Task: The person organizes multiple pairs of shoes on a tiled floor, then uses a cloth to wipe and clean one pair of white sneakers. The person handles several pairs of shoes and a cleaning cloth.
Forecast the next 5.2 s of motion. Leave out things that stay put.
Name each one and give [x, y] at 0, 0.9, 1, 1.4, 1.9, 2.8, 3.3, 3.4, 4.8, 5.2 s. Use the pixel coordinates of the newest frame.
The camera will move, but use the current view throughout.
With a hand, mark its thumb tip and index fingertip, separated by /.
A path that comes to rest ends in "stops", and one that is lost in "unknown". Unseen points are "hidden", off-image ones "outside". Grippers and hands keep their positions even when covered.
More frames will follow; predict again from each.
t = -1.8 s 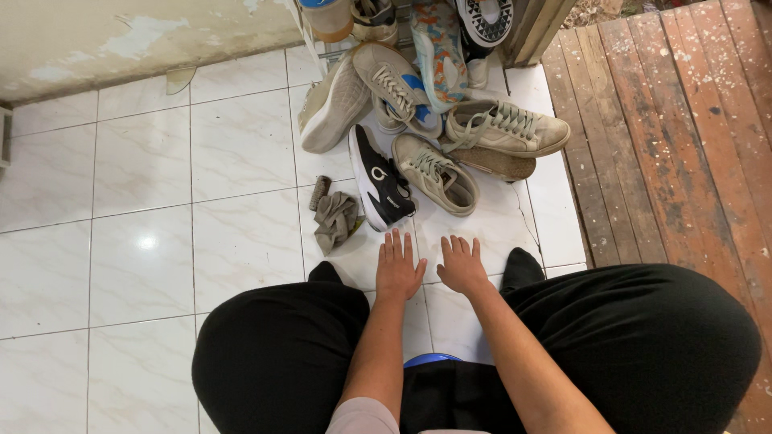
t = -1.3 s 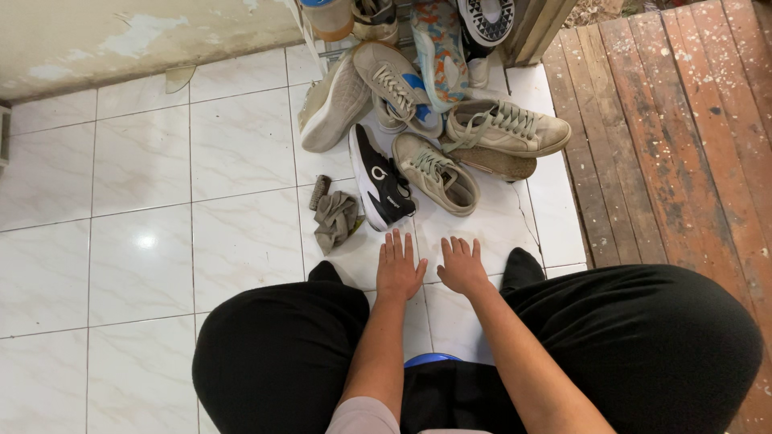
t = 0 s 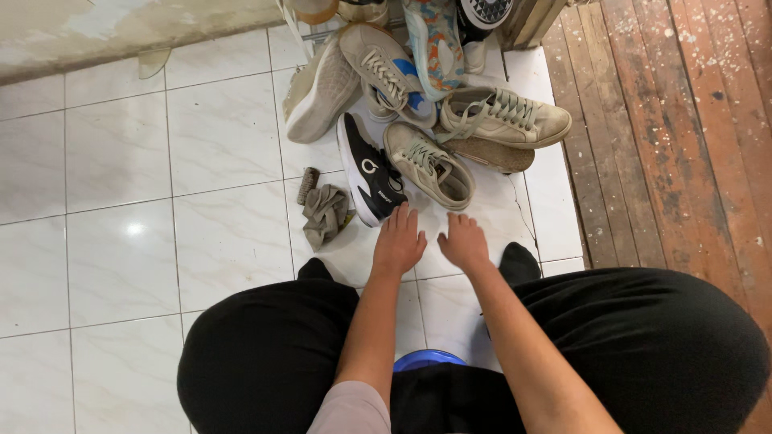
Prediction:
beige sneaker with green laces: [428, 165] [415, 159] [417, 160] [417, 172] [450, 187] [426, 213] [424, 209] [418, 210] [405, 217] [305, 207]
beige sneaker with green laces: [504, 118] [494, 118] [492, 118] [506, 127] [514, 167] [469, 182] [463, 183] [458, 190] [451, 195] [359, 171]
left hand: [423, 234]/[413, 209] [430, 180]/[403, 172] [424, 179]/[404, 171] [403, 184]/[396, 177] [434, 197]/[429, 183] [422, 252]/[399, 243] [413, 248]/[405, 254] [411, 250]/[403, 256] [415, 248]/[398, 224] [339, 239]/[314, 215]
right hand: [442, 237]/[451, 214] [440, 143]/[453, 128] [437, 142]/[455, 141] [454, 159]/[492, 167] [494, 208]/[514, 217] [463, 252]/[470, 242] [462, 253]/[453, 246] [457, 260]/[450, 247] [451, 245]/[459, 247] [377, 228]/[389, 227]

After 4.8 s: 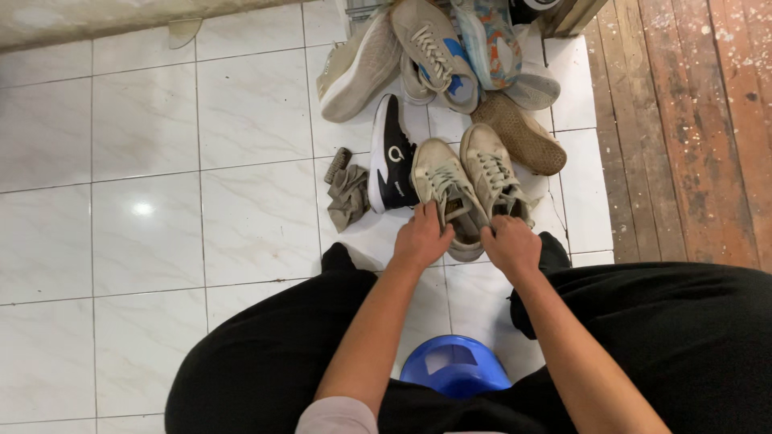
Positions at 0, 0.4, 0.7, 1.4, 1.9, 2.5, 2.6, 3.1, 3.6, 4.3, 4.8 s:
beige sneaker with green laces: [448, 195] [377, 172] [307, 147] [268, 120] [266, 113] [261, 86] [258, 78] [254, 56] [259, 51] [240, 52] [240, 52]
beige sneaker with green laces: [495, 177] [424, 142] [345, 115] [296, 90] [294, 85] [293, 65] [293, 61] [290, 40] [293, 36] [277, 42] [277, 42]
left hand: [450, 228]/[432, 204] [380, 214]/[353, 188] [301, 175]/[276, 156] [247, 122]/[237, 112] [285, 150]/[244, 130] [266, 125]/[236, 100] [261, 115]/[230, 91] [255, 93]/[227, 72] [259, 89]/[231, 69] [297, 159]/[289, 138] [383, 167]/[373, 152]
right hand: [487, 228]/[493, 231] [419, 205]/[429, 205] [333, 161]/[345, 163] [276, 123]/[286, 124] [295, 129]/[285, 108] [275, 106]/[280, 91] [274, 103]/[281, 92] [272, 82]/[277, 70] [276, 80]/[278, 59] [374, 138]/[382, 116] [467, 174]/[478, 160]

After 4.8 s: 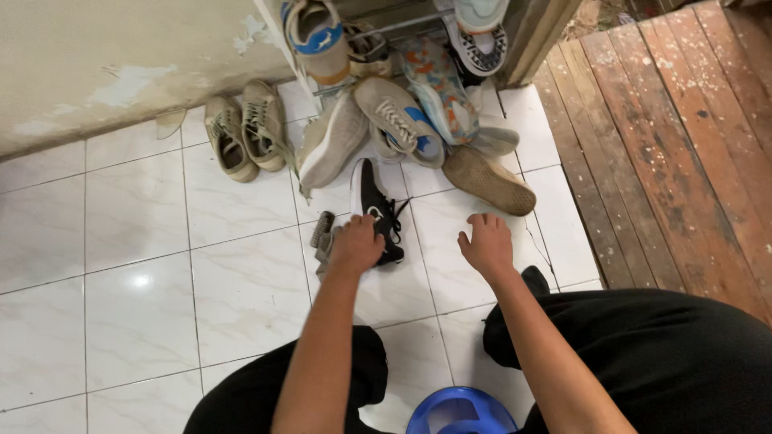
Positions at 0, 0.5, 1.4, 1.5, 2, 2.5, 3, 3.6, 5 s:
black sneaker with white sole: [378, 211] [378, 211] [379, 206] [377, 207] [372, 208] [387, 230] [367, 230] [382, 218] [378, 220]
gray sneaker with blue accents: [401, 121] [401, 121] [401, 121] [401, 121] [397, 118] [426, 180] [437, 197] [424, 194] [424, 194]
left hand: [379, 239]/[368, 224] [375, 235]/[367, 223] [380, 175]/[363, 163] [376, 177]/[359, 162] [372, 203]/[343, 197] [377, 228]/[368, 234] [385, 233]/[357, 221] [397, 218]/[375, 204] [304, 44]/[295, 62]
right hand: [462, 235]/[470, 220] [458, 245]/[466, 233] [445, 149]/[465, 117] [438, 160]/[446, 127] [425, 181]/[432, 174] [442, 238]/[451, 230] [452, 247]/[461, 244] [460, 212]/[466, 209] [325, 46]/[340, 48]

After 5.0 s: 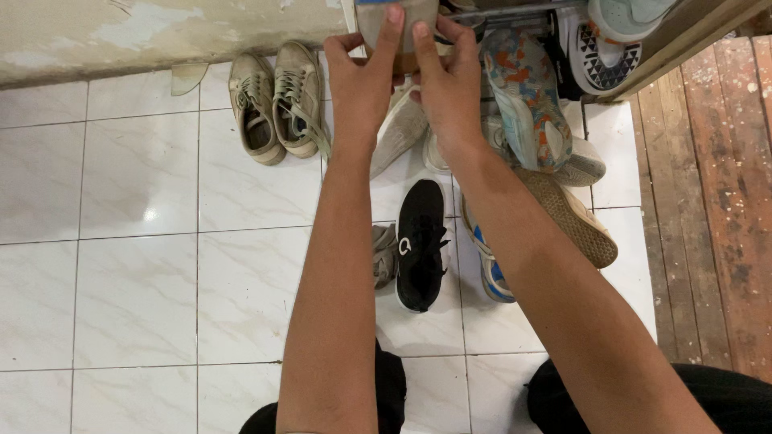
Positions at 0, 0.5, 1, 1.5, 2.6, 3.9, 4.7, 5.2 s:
gray sneaker with blue accents: [486, 256] [486, 256] [486, 256] [517, 247] [529, 261] [474, 225] [306, 204] [317, 201]
gray sneaker with blue accents: [397, 24] [432, 54] [450, 160] [477, 247] [482, 261] [411, 208] [274, 220] [277, 207]
left hand: [396, 22]/[365, 39] [450, 111]/[412, 109] [458, 215]/[445, 202] [473, 286]/[453, 267] [491, 303]/[482, 284] [437, 290]/[428, 257] [310, 273]/[296, 246] [308, 265]/[300, 239]
right hand: [424, 28]/[432, 26] [478, 73]/[472, 78] [483, 221]/[489, 203] [513, 288]/[505, 279] [521, 312]/[530, 303] [460, 286]/[477, 268] [319, 271]/[324, 255] [323, 267]/[327, 250]

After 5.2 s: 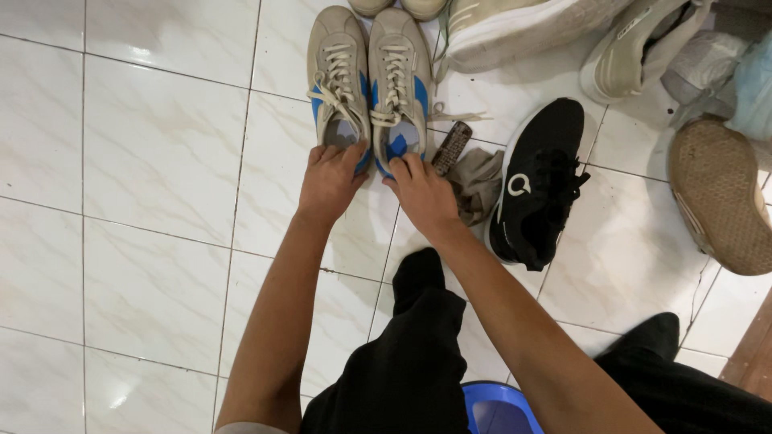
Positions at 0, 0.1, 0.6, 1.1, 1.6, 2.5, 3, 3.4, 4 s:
black sneaker with white sole: [539, 183] [539, 183] [539, 183] [539, 183] [519, 165] [578, 180] [578, 174] [591, 185] [586, 182]
gray sneaker with blue accents: [399, 92] [400, 89] [374, 103] stops
gray sneaker with blue accents: [339, 87] [341, 84] [312, 104] stops
cream black-striped sneaker with brown sole: [720, 195] [720, 195] [720, 195] [720, 195] [720, 195] [720, 195] [703, 185] [680, 187] [667, 200]
left hand: [365, 176]/[363, 141] [367, 178]/[364, 142] [403, 180]/[411, 154] [535, 197]/[539, 169] [533, 252]/[520, 233] [601, 241]/[586, 201] [609, 227]/[573, 210] [602, 204]/[571, 175] [601, 202]/[545, 163]
right hand: [384, 184]/[395, 163] [388, 183]/[397, 159] [460, 194]/[474, 175] [650, 249]/[675, 236] [619, 270]/[633, 258] outside [689, 218]/[754, 196] [670, 227]/[731, 211] [650, 212]/[706, 205]

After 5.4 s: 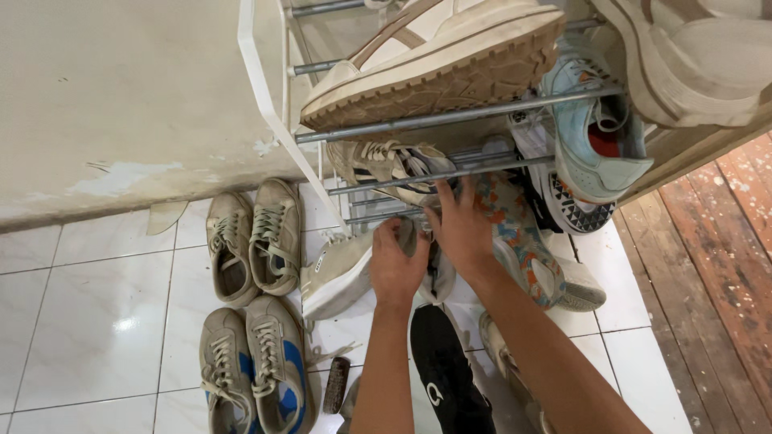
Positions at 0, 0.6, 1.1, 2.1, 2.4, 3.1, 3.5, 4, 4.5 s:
cream black-striped sneaker with brown sole: [507, 362] [507, 362] [507, 362] [554, 397] [536, 420] [617, 411] [648, 385] [642, 337] [664, 347]
cream black-striped sneaker with brown sole: [392, 169] [393, 206] [428, 317] outside outside [570, 433] [602, 395] [595, 346] [616, 358]
left hand: [421, 234]/[397, 221] [408, 241]/[384, 245] [425, 354]/[409, 336] outside outside outside [594, 427]/[571, 404] [597, 397]/[563, 366] [590, 400]/[569, 376]
right hand: [427, 210]/[441, 174] [415, 269]/[422, 246] [456, 409]/[467, 369] outside outside outside outside [654, 418]/[648, 400] [647, 415]/[659, 392]

